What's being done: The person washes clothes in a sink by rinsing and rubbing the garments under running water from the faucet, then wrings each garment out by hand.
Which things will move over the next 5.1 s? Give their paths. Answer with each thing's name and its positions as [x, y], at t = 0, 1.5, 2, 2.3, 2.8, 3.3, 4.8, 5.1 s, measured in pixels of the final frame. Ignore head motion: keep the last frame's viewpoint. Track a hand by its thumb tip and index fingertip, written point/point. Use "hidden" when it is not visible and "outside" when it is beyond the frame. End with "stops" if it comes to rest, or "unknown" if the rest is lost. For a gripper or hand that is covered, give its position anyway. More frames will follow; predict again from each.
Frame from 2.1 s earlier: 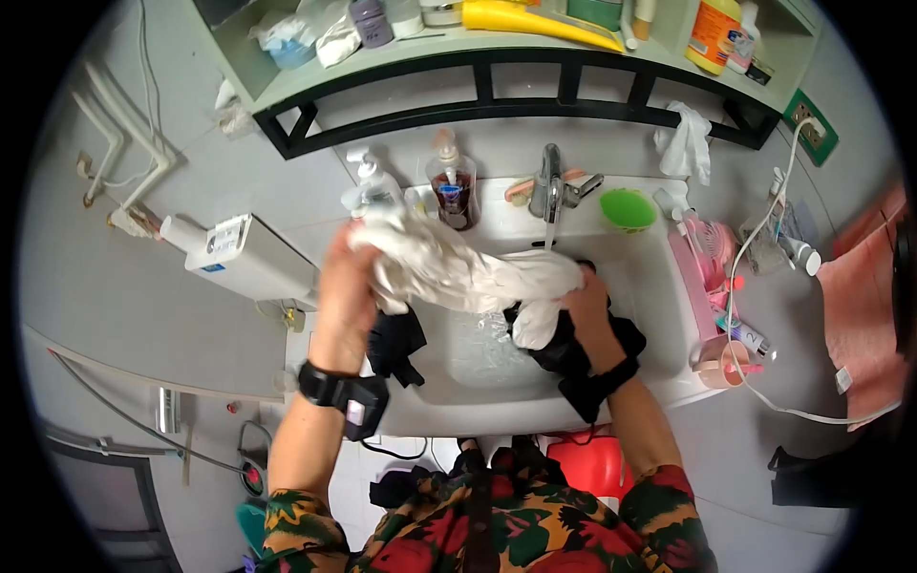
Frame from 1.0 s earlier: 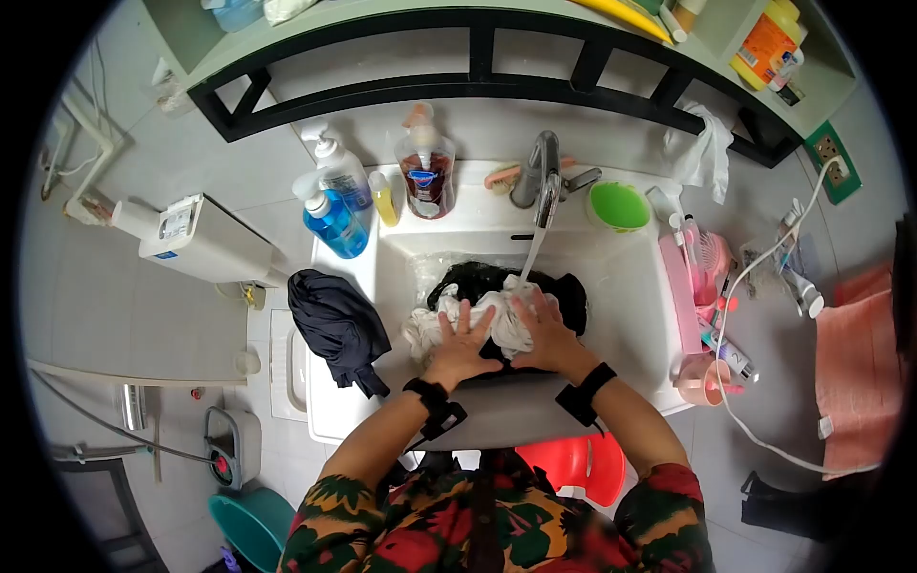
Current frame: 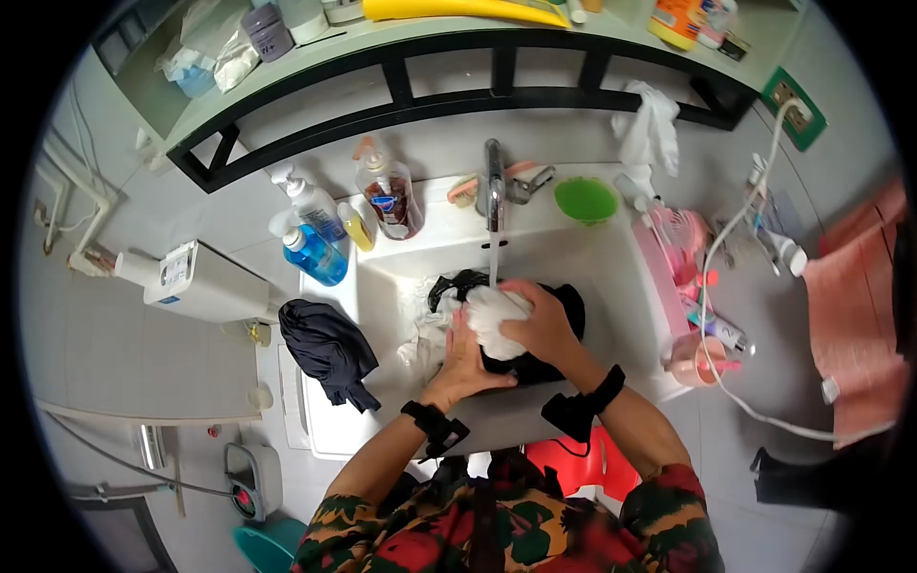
white garment: [487, 321] [450, 314] [449, 312] [447, 313] [446, 310] [447, 308] [469, 323] [463, 342]
black garment: [533, 341] [480, 352] [486, 346] [484, 347] [480, 347] [489, 340] [446, 357] [429, 374]
left hand: [513, 383]/[479, 309] [450, 359]/[423, 327] [451, 353]/[421, 329] [451, 352]/[421, 331] [449, 352]/[420, 331] [453, 350]/[420, 326] [469, 357]/[420, 299] [445, 369]/[457, 333]
right hand: [507, 324]/[506, 287] [503, 314]/[510, 313] [522, 318]/[516, 319] [516, 320]/[515, 321] [513, 317]/[512, 318] [518, 288]/[514, 275] [464, 297]/[479, 281] [472, 330]/[472, 273]

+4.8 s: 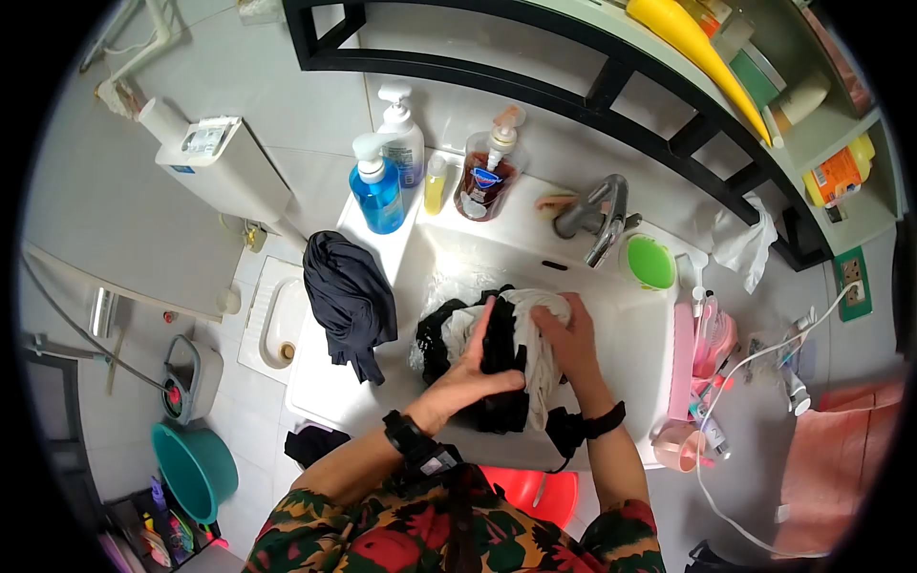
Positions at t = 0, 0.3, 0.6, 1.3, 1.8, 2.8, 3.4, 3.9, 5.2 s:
white garment: [527, 341] [517, 358] [522, 368] [492, 339] [457, 348] [449, 345] [500, 331] [477, 372] [412, 417]
black garment: [490, 365] [465, 375] [466, 383] [476, 377] [499, 377] [498, 367] [553, 394] [522, 365] [496, 380]
left hand: [517, 376]/[488, 296] [493, 380]/[505, 343] [503, 371]/[512, 350] [519, 376]/[508, 353] [448, 351]/[456, 342] [424, 335]/[439, 335] [487, 319]/[518, 312] [476, 365]/[491, 372] [447, 383]/[454, 386]
right hand: [535, 314]/[547, 301] [541, 354]/[547, 292] [538, 342]/[531, 317] [489, 324]/[501, 311] [512, 352]/[526, 320] [524, 371]/[526, 368] [608, 351]/[571, 313] [533, 343]/[534, 320] [552, 332]/[543, 323]

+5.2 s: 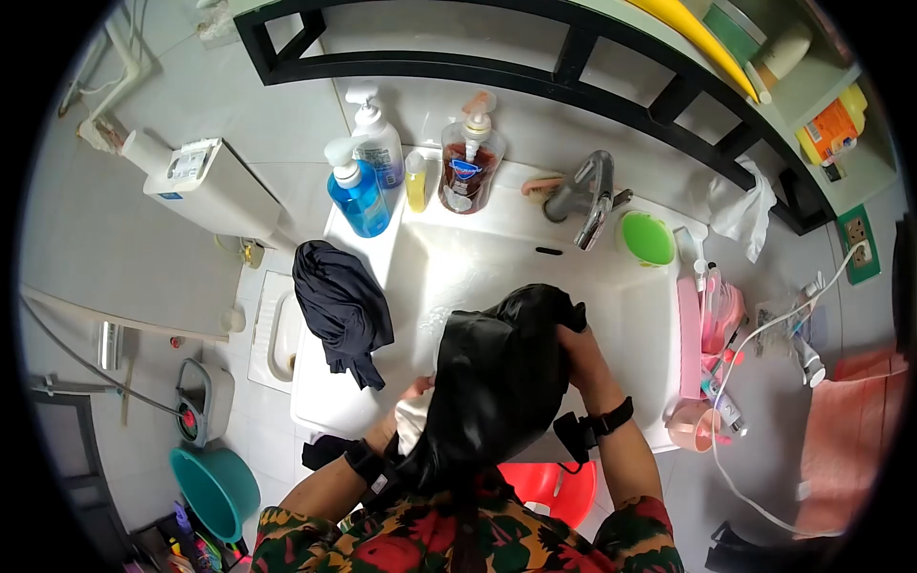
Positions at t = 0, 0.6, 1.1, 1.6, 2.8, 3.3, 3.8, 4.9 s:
white garment: [413, 420] [434, 393] [446, 385] [440, 382] [431, 382] [430, 383] [423, 405] [421, 390]
black garment: [494, 375] [509, 369] [482, 400] [466, 398] [465, 390] [460, 387] [377, 417] [460, 383]
left hand: [444, 382]/[452, 385] [437, 375]/[454, 391] [454, 394]/[434, 358] [449, 390]/[413, 353] [432, 387]/[399, 367] [430, 386]/[394, 369] [409, 384]/[421, 374] [408, 393]/[414, 375]
right hand: [549, 321]/[539, 313] [576, 329]/[549, 318] [494, 360]/[490, 354] [490, 353]/[490, 347] [489, 347]/[514, 328] [493, 346]/[516, 327] [449, 344]/[455, 311] [566, 430]/[596, 424]

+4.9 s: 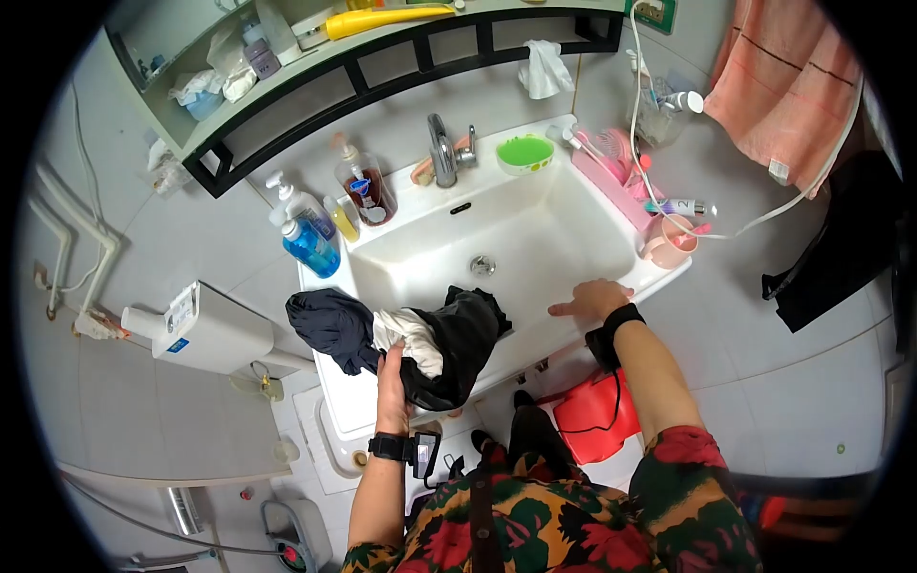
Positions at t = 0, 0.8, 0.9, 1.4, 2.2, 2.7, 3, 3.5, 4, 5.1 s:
white garment: [408, 338] [410, 337] [411, 335] [408, 337] [425, 307] [427, 290] [427, 289] [432, 228] stops
black garment: [458, 344] [456, 344] [455, 341] [455, 326] [459, 289] [456, 279] [450, 278] [442, 262] [442, 262] [439, 251]
navy garment: [332, 327] [332, 327] [332, 327] [332, 327] [332, 327] [332, 327] [332, 327] [332, 327] [386, 294] [510, 249]
left hand: [398, 343]/[406, 341] [399, 343]/[404, 344] [398, 340]/[402, 343] [397, 340]/[401, 356] [413, 307]/[414, 326] [421, 302]/[397, 305] [427, 312]/[398, 293] [358, 311]/[326, 291] [379, 282]/[354, 269] [417, 237]/[404, 243]
right hand: [554, 313]/[585, 299] [552, 314]/[583, 301] [554, 316]/[581, 302] [484, 167]/[477, 140] [445, 200]/[439, 214] [463, 205]/[458, 217] [495, 279]/[489, 276] [492, 279]/[482, 271] [460, 272]/[465, 276] [520, 224]/[509, 213]

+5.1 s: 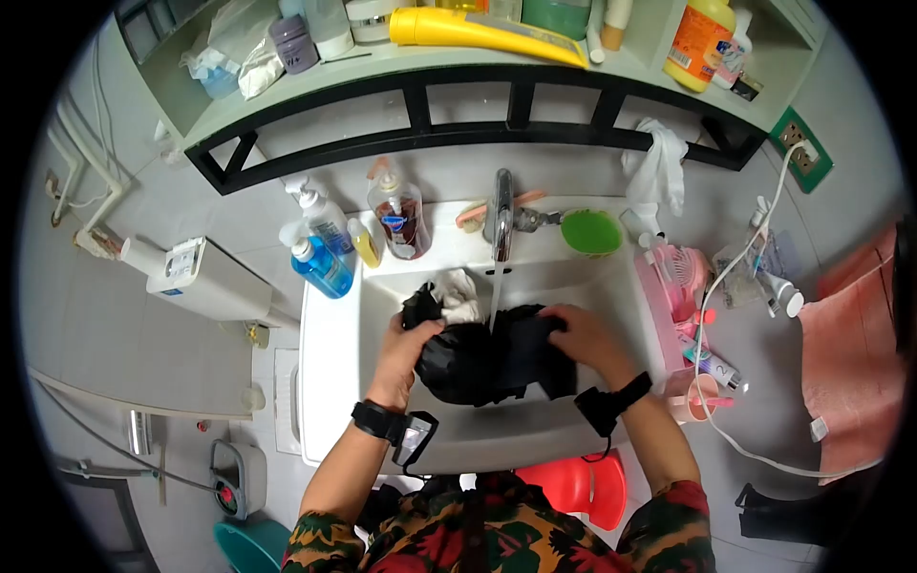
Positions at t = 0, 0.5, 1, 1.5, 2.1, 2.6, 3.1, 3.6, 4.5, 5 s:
navy garment: [533, 351] [529, 342] [529, 342] [529, 342] [539, 337] [539, 315] [475, 362] [477, 328] [507, 347] [523, 327]
left hand: [438, 320]/[424, 309] [455, 367]/[443, 338] unknown
right hand: [553, 335]/[547, 312] [533, 240]/[567, 207] [534, 236]/[566, 203] [481, 306]/[479, 306] [543, 384]/[532, 332] [538, 326]/[532, 308] [485, 332]/[480, 314] [485, 361]/[494, 319] [524, 367]/[527, 351] [595, 302]/[593, 267]

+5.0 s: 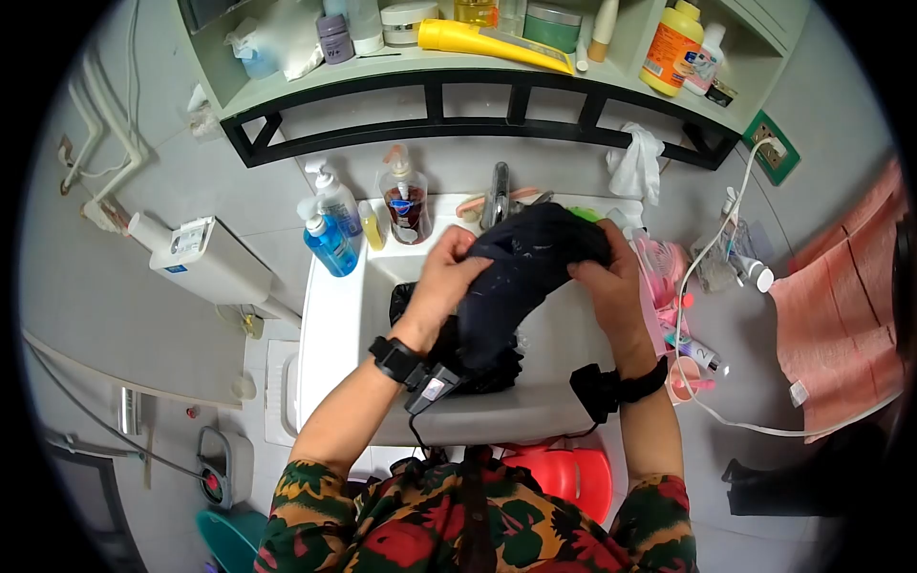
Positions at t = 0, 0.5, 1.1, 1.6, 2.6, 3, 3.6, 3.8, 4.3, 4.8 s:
navy garment: [516, 272] [468, 326] [473, 299] [521, 323] [532, 261] [517, 294] [505, 291] [509, 282] [504, 276] [489, 274]
left hand: [485, 260]/[480, 250] [455, 349]/[445, 305] [459, 333]/[462, 287] [468, 343]/[462, 328] [507, 250]/[507, 228] [476, 284]/[495, 306] [451, 276]/[485, 278] [452, 269]/[492, 275] [467, 261]/[475, 259] [451, 276]/[455, 270]
right hand: [577, 261]/[575, 233] [480, 341]/[492, 301] [483, 329]/[486, 297] [569, 333]/[561, 328] [534, 281]/[541, 268] [517, 293]/[519, 278] [528, 294]/[535, 267] [526, 307]/[526, 268] [540, 278]/[507, 279] [510, 281]/[516, 271]

